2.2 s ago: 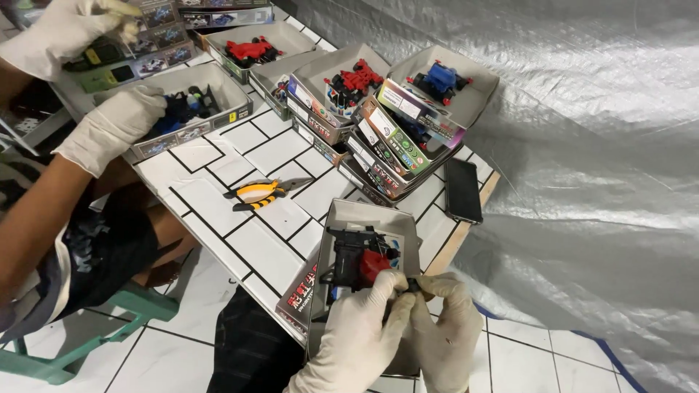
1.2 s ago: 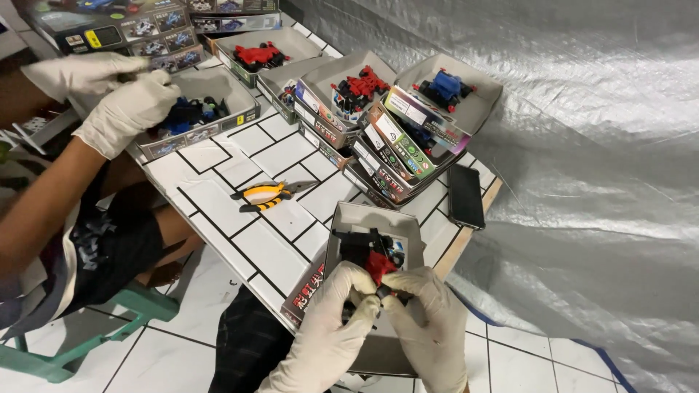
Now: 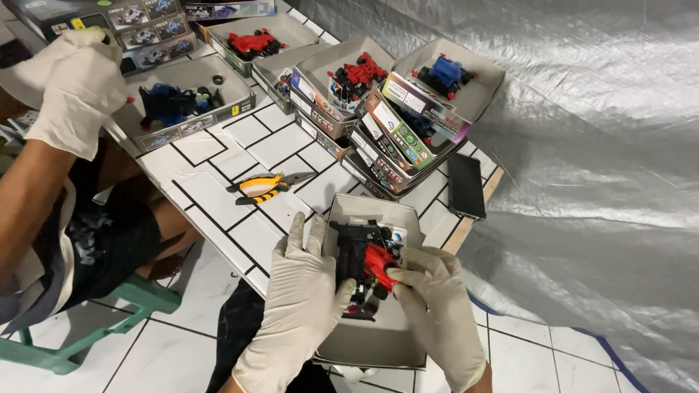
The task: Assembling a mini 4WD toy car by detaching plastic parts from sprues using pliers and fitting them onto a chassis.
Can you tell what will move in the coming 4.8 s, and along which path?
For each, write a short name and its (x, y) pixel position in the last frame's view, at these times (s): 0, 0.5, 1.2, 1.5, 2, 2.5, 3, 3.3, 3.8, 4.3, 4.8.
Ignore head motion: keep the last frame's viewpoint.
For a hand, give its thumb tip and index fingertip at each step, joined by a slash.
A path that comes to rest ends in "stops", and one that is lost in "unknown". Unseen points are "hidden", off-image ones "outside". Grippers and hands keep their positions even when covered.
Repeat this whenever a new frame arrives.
black car chassis: (353, 262) (371, 254) (373, 239) (368, 250) (365, 248) (374, 243) (363, 239) (351, 235) (360, 240) (350, 234) (356, 236)
small silver and blue motor: hidden (360, 280) (394, 262) (387, 265) (390, 258) (401, 268) hidden hidden hidden hidden hidden
left hand: (351, 286)/(321, 271) (353, 269)/(344, 274) (385, 276)/(359, 258) (372, 258)/(373, 253) (375, 253)/(370, 247) (370, 245)/(373, 238) (357, 247)/(353, 252) (357, 251)/(350, 266) (354, 251)/(364, 238) (356, 248)/(344, 268) (362, 253)/(352, 271)
right hand: (397, 285)/(388, 276) (390, 282)/(390, 269) (386, 275)/(409, 248) (381, 276)/(400, 256) (382, 274)/(417, 237) (396, 278)/(412, 274) (392, 279)/(382, 254) (371, 284)/(369, 257) (376, 283)/(380, 273) stops

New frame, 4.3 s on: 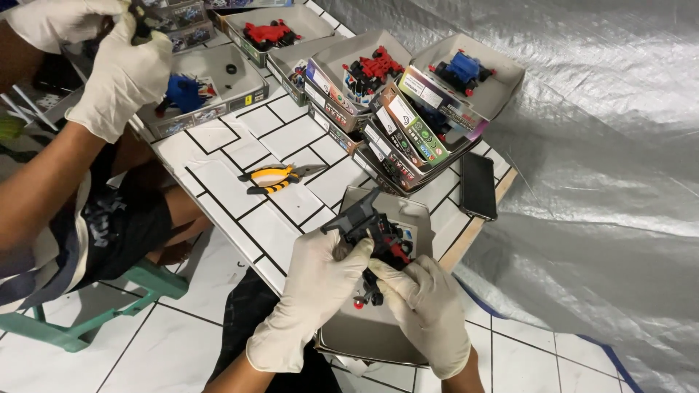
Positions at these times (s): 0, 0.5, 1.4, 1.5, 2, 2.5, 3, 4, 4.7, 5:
yellow and black pliers: (282, 176) (282, 176) (282, 176) (282, 176) (282, 176) (282, 176) (281, 189) (393, 229) (408, 267) (406, 270)
black car chassis: (364, 227) (370, 229) (383, 261) (391, 270) (391, 288) stops
small silver and blue motor: hidden hidden (447, 270) (449, 265) (409, 264) (286, 242) (244, 247) (304, 241) (351, 241) (352, 246)
left hand: (369, 241)/(357, 260) (375, 247)/(365, 264) (386, 259)/(380, 248) (402, 272)/(374, 257) (412, 290)/(407, 256) (294, 251)/(293, 245) (247, 252)/(249, 250) (310, 249)/(312, 249) (355, 249)/(361, 240) (358, 254)/(366, 241)
right hand: (384, 283)/(392, 274) (386, 278)/(394, 270) (434, 273)/(447, 238) (438, 271)/(453, 240) (407, 272)/(418, 262) (323, 200)/(314, 195) (283, 188)/(301, 186) (398, 252)/(394, 260) (408, 290)/(419, 294) (407, 293)/(423, 298)

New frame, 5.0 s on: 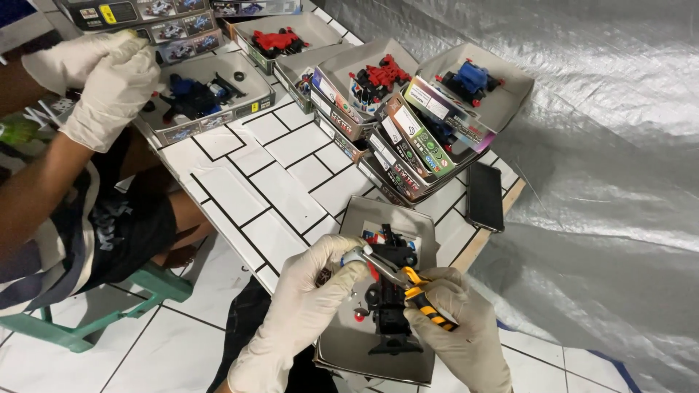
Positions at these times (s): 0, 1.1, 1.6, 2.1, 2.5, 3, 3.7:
yellow and black pliers: (408, 285) (465, 277) (387, 281) (257, 195) (259, 190) (258, 197) (258, 197)
small silver and blue motor: (354, 258) hidden (352, 324) stops
left hand: (359, 266)/(368, 254) (391, 292)/(385, 274) (355, 249)/(354, 293) (256, 213)/(244, 205) (247, 205)/(245, 192) (298, 237)/(295, 223) (350, 257)/(345, 214)
right hand: (409, 307)/(425, 313) (462, 300)/(461, 300) (384, 309)/(404, 295) (449, 291)/(448, 271) (438, 296)/(432, 272) (436, 276)/(434, 255) (404, 226)/(413, 225)

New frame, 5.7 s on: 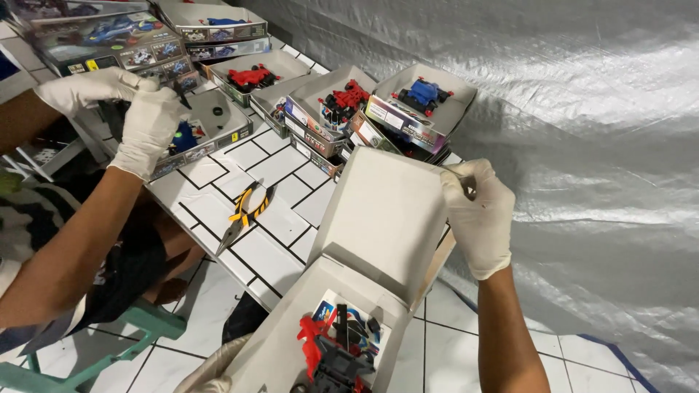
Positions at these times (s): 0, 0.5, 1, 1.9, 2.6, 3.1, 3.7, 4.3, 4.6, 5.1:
cardboard tray of red car kit: hidden (340, 328) (326, 357) (329, 357) (336, 353) (337, 352) (339, 350) hidden hidden hidden
green Mars Adventurer box lid: (382, 222) (361, 254) (357, 271) (352, 271) (354, 270) (357, 270) (358, 269) (358, 263) stops
right hand: (448, 178)/(448, 180) (401, 323)/(416, 279) (371, 364)/(376, 328) (369, 362)/(369, 339) (377, 359)/(385, 332) (378, 357)/(388, 333) (377, 356)/(403, 320) (390, 342)/(394, 326) (392, 334)/(388, 337) (403, 343)/(405, 319)

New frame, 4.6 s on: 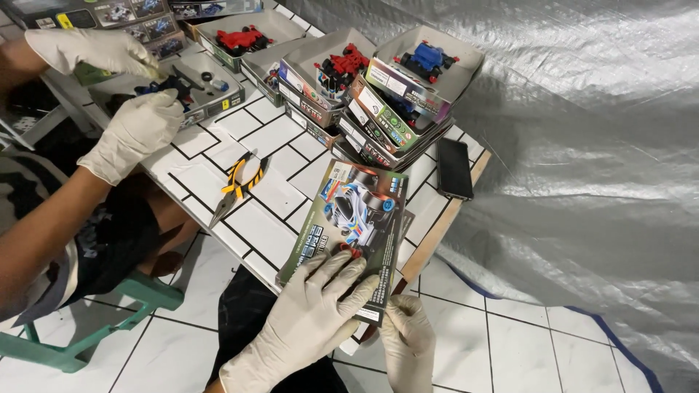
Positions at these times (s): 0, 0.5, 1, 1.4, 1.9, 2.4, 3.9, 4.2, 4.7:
green Mars Adventurer box lid: (349, 233) (347, 233) (356, 245) (350, 257) (303, 215) (308, 218) hidden hidden hidden
dark kit box with red lettering: (363, 331) (363, 331) (338, 338) (330, 338) (306, 288) (312, 293) hidden hidden hidden
cardboard tray of blue car kit: (430, 64) (430, 64) (430, 64) (430, 64) (430, 64) (428, 66) (312, 214) (325, 229) (325, 232)
blue toy car: (426, 58) (426, 58) (426, 58) (426, 58) (426, 58) (425, 58) (300, 206) (310, 221) (310, 219)
small red roller: hidden hidden hidden hidden hidden hidden (319, 164) (326, 179) (324, 182)
left hand: (361, 312)/(376, 277) (349, 330)/(370, 284) (315, 290)/(300, 233) (292, 290)/(286, 253) (268, 276)/(248, 243) (286, 283)/(268, 232) (266, 286)/(248, 226) (256, 311)/(256, 251) (279, 243)/(283, 216)
right hand: (386, 302)/(381, 305) (396, 311)/(399, 287) (375, 318)/(386, 303) (399, 296)/(408, 262) (355, 238)/(355, 215) (432, 121)/(446, 97) (375, 266)/(365, 240) (400, 260)/(392, 239) (321, 251)/(317, 227)

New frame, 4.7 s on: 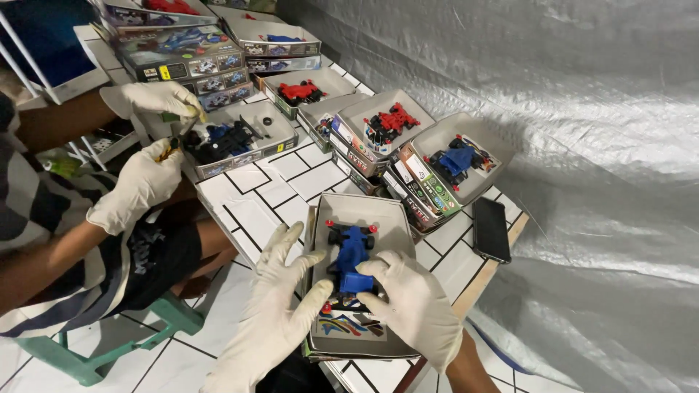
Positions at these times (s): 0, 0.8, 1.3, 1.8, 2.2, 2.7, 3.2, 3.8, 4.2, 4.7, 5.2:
blue toy car: (352, 262) (362, 255) (358, 258) (365, 269) (365, 272) (365, 266) (366, 266) (375, 266) (380, 263) (360, 220) (351, 219)
small red roller: (374, 229) (387, 219) (380, 202) (393, 227) (386, 231) (388, 237) stops
left hand: (327, 284)/(331, 257) (351, 272)/(354, 264) (361, 281)/(347, 234) (372, 285)/(366, 267) (374, 287)/(356, 280) (375, 280)/(357, 274) (374, 277)/(355, 271) (391, 271)/(361, 274) (390, 274)/(363, 264) (365, 226)/(364, 212) (357, 225)/(355, 213)
right hand: (360, 295)/(359, 271) (373, 303)/(376, 271) (372, 302)/(378, 276) (402, 232)/(399, 237) (394, 237)/(391, 235) (395, 239)/(391, 222) (397, 243)/(393, 229) (396, 240)/(393, 238) (403, 244)/(403, 237) (381, 278)/(387, 279) (378, 275)/(385, 282)

